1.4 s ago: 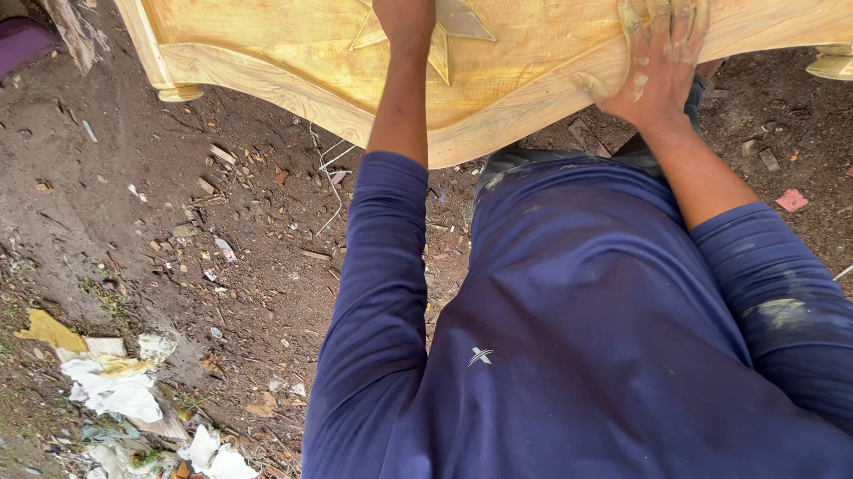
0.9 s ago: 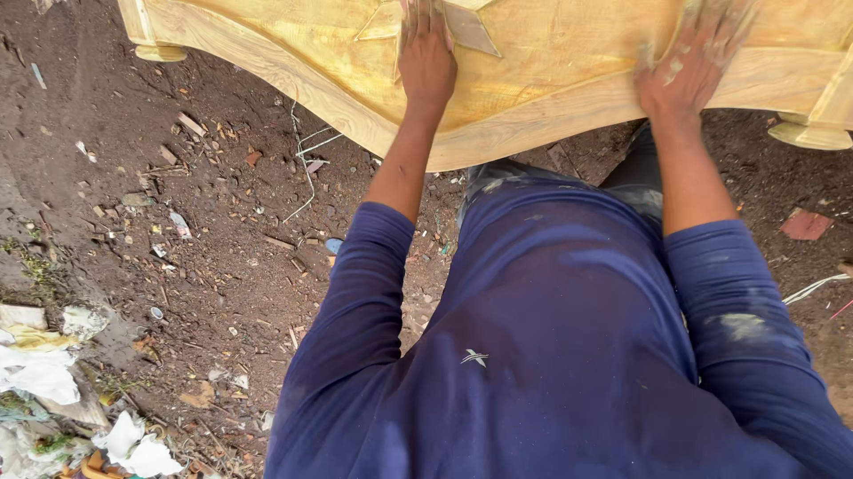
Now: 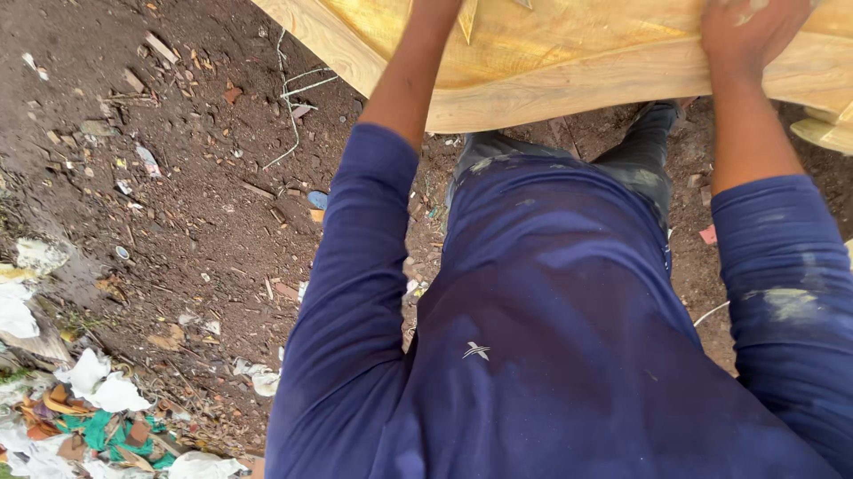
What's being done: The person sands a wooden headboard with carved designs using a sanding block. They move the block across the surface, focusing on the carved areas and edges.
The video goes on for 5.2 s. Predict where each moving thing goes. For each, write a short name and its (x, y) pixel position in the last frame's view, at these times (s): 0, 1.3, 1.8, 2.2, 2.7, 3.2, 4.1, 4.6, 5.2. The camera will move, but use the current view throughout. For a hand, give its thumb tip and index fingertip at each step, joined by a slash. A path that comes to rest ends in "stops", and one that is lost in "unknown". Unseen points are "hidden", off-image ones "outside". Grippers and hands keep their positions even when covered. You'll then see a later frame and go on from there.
left hand: (458, 17)/outside outside (464, 50)/(470, 9) (445, 47)/outside (440, 27)/outside outside outside outside outside
right hand: (722, 3)/outside outside outside outside outside outside outside outside outside

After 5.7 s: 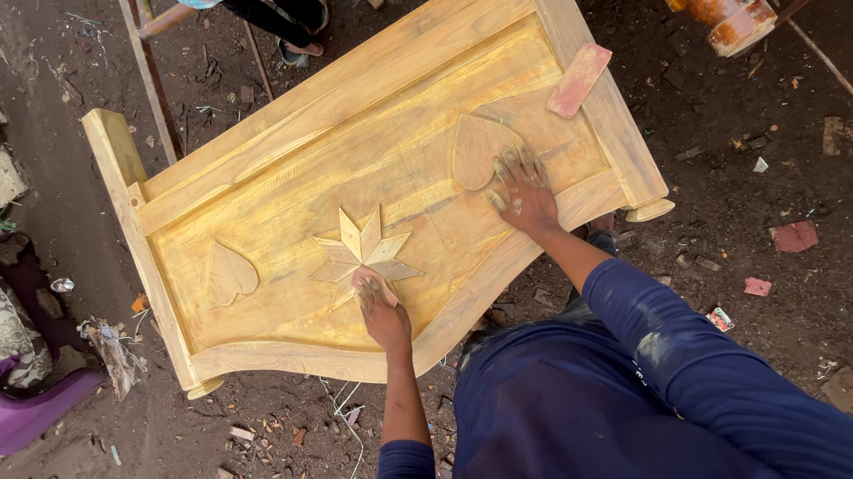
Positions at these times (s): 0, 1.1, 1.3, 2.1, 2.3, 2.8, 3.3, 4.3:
small folded pink sandpaper piece: (372, 282) (389, 293) (372, 288) (360, 272) (383, 288) (357, 262) (377, 277) (558, 205)
left hand: (390, 301)/(372, 278) (408, 311)/(391, 287) (390, 301)/(372, 279) (376, 281)/(362, 267) (396, 314)/(387, 283) (372, 281)/(357, 256) (388, 294)/(382, 274) (383, 267)/(351, 271)
right hand: (496, 198)/(500, 159) (511, 190)/(517, 153) (501, 193)/(507, 156) (493, 204)/(498, 169) (501, 195)/(505, 161) (494, 191)/(496, 161) (489, 193)/(492, 150) (562, 217)/(563, 197)

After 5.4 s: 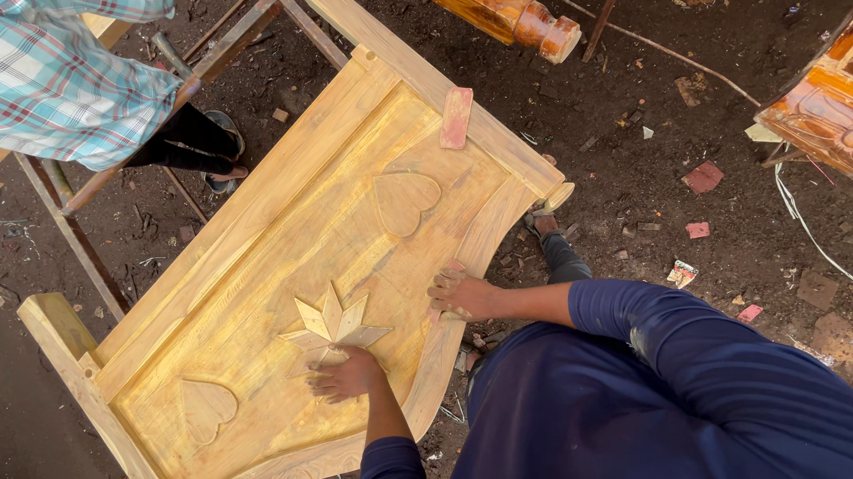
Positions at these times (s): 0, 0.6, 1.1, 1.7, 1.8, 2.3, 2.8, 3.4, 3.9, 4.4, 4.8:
small folded pink sandpaper piece: (446, 282) (446, 287) (488, 243) (498, 231) (497, 239) (494, 233) (468, 259) (470, 252) (450, 303) (495, 236) (472, 214)
left hand: (332, 344)/(307, 369) (334, 346)/(309, 370) (344, 351)/(314, 373) (350, 352)/(317, 374) (347, 352)/(317, 373) (346, 353)/(316, 375) (341, 346)/(316, 365) (340, 346)/(317, 368) (344, 352)/(320, 374) (335, 356)/(314, 381) (340, 363)/(319, 388)
right hand: (443, 322)/(439, 307) (435, 315)/(428, 309) (463, 278)/(466, 260) (492, 250)/(498, 225) (472, 275)/(477, 250) (495, 247)/(488, 236) (467, 283)/(461, 272) (465, 285)/(454, 283) (455, 332)/(444, 332) (494, 248)/(491, 239) (479, 234)/(476, 208)

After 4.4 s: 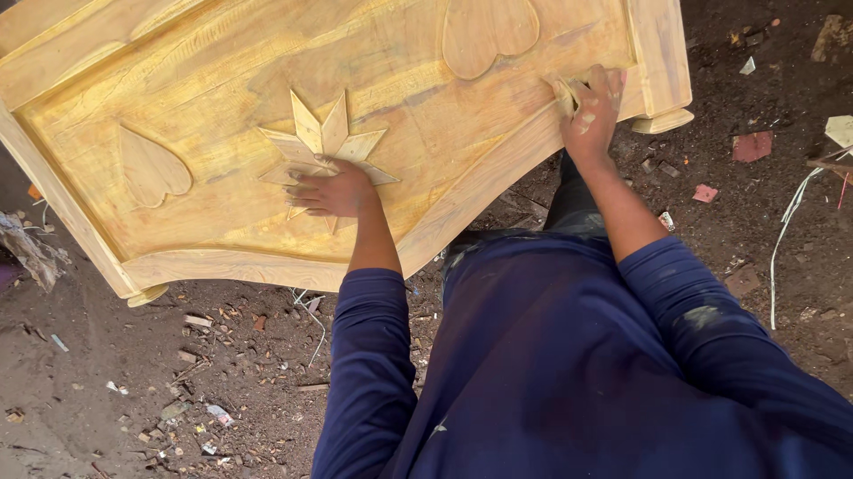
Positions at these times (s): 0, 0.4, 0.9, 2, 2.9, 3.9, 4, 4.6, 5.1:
small folded pink sandpaper piece: (573, 84) (550, 35) (523, 12) outside outside outside outside outside outside
right hand: (563, 100)/(565, 86) (544, 69)/(560, 28) (519, 43)/(527, 7) (475, 23)/outside (502, 34)/outside outside (454, 1)/outside (468, 11)/(449, 2) (461, 28)/(434, 5)

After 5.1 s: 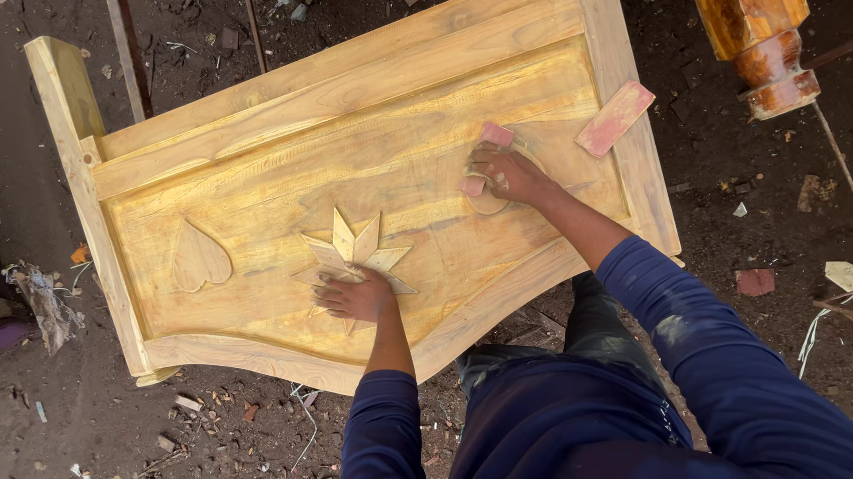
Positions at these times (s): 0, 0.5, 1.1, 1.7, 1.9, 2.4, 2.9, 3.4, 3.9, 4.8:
small folded pink sandpaper piece: (485, 158) (486, 160) (491, 160) (496, 145) (510, 167) (508, 164) (489, 177) (494, 174) (496, 155) (498, 186)
left hand: (353, 261)/(317, 277) (354, 259)/(321, 273) (354, 265)/(320, 278) (351, 250)/(322, 267) (361, 240)/(332, 258) (352, 261)/(323, 280) (347, 275)/(315, 285) (349, 275)/(316, 287) (352, 265)/(315, 277) (359, 234)/(321, 221)
right hand: (490, 181)/(471, 162) (479, 188)/(470, 177) (483, 173)/(479, 164) (502, 181)/(492, 160) (511, 194)/(495, 166) (505, 190)/(491, 159) (495, 200)/(491, 178) (486, 195)/(474, 173) (483, 179)/(476, 160) (489, 207)/(481, 190)

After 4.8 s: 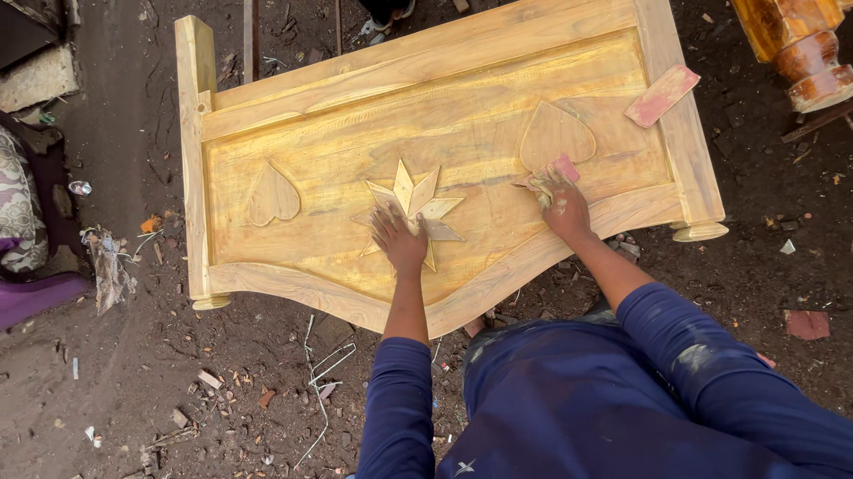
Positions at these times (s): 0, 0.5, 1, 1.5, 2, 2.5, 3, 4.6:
small folded pink sandpaper piece: (553, 174) (559, 176) (581, 193) (580, 204) (585, 202) (582, 203) (569, 202) hidden
left hand: (420, 216)/(388, 202) (416, 220)/(387, 216) (494, 414)/(495, 442) (477, 360)/(481, 368) (586, 224)/(574, 203) (572, 214)/(567, 202) (560, 217)/(560, 211) (530, 237)/(528, 230)
right hand: (543, 194)/(536, 178) (545, 199)/(539, 183) (568, 216)/(559, 204) (577, 224)/(566, 215) (585, 213)/(581, 208) (583, 206)/(583, 193) (573, 210)/(576, 204) (536, 230)/(540, 234)

